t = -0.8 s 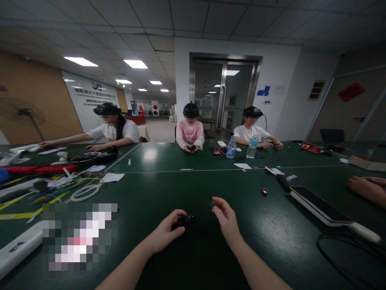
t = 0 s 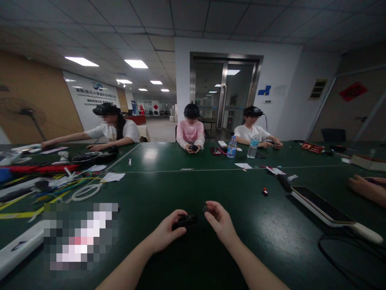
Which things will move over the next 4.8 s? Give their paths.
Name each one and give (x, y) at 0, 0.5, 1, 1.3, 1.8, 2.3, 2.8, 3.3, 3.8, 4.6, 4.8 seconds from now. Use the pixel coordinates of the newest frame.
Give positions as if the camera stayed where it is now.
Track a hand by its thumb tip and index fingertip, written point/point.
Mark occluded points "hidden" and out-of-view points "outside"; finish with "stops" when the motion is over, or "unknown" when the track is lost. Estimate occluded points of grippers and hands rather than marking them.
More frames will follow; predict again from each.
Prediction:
right hand: (206, 213)/(204, 205) (194, 230)/(190, 222) (195, 230)/(190, 220) stops

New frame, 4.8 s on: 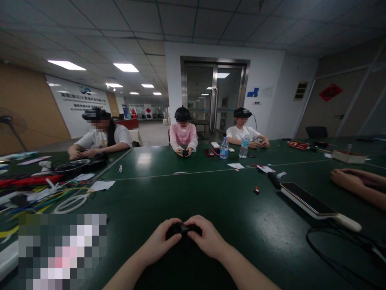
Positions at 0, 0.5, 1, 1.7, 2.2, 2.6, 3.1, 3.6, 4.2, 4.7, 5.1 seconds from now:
small black plastic device: (182, 230) (182, 229) (183, 232) (181, 233) (181, 233) (178, 223) (174, 222) (177, 223) (179, 228) stops
small round metal piece: hidden hidden hidden hidden hidden (191, 215) (204, 203) (205, 204) (197, 211) hidden hidden
right hand: (190, 234)/(183, 226) (190, 235)/(183, 227) (188, 240)/(183, 228) (187, 239)/(183, 231) (187, 241)/(183, 233) (193, 220)/(191, 214) (206, 207)/(205, 199) (207, 206)/(206, 199) (199, 214)/(197, 208) (188, 237)/(183, 230) (189, 235)/(183, 227)

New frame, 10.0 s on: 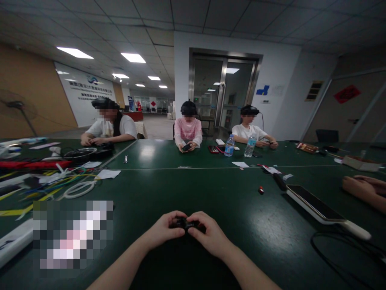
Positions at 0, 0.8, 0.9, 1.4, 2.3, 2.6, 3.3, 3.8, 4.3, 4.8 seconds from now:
small round metal piece: hidden hidden hidden (196, 212) (209, 202) (208, 203) (201, 208) hidden hidden hidden
left hand: (185, 233)/(189, 220) (185, 234)/(189, 219) (185, 233)/(189, 219) (184, 230)/(186, 216) (183, 231)/(186, 214) (183, 231)/(187, 216) (183, 232)/(187, 216) (185, 234)/(188, 219) (186, 230)/(187, 219) (185, 225)/(187, 216)
right hand: (190, 231)/(186, 222) (190, 231)/(186, 224) (191, 230)/(187, 223) (198, 215)/(195, 208) (212, 204)/(209, 197) (211, 204)/(209, 199) (202, 210)/(202, 203) (189, 230)/(186, 222) (190, 234)/(185, 222) (192, 229)/(187, 218)

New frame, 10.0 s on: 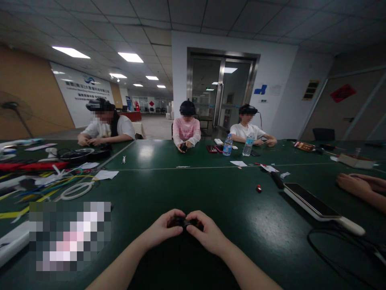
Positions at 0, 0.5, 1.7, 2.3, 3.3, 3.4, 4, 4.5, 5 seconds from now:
small round metal piece: hidden hidden (194, 212) (206, 203) (210, 202) (210, 202) (205, 203) (193, 213) hidden
left hand: (183, 230)/(186, 218) (183, 230)/(187, 214) (182, 226)/(184, 216) (180, 222)/(182, 214) (180, 223)/(182, 213) (180, 223)/(182, 213) (181, 225)/(183, 214) (183, 227)/(185, 216) (184, 227)/(186, 217)
right hand: (188, 228)/(185, 221) (188, 230)/(186, 224) (195, 215)/(193, 210) (207, 204)/(206, 200) (211, 200)/(210, 198) (211, 201)/(210, 198) (206, 204)/(205, 199) (194, 215)/(193, 210) (189, 225)/(187, 221)

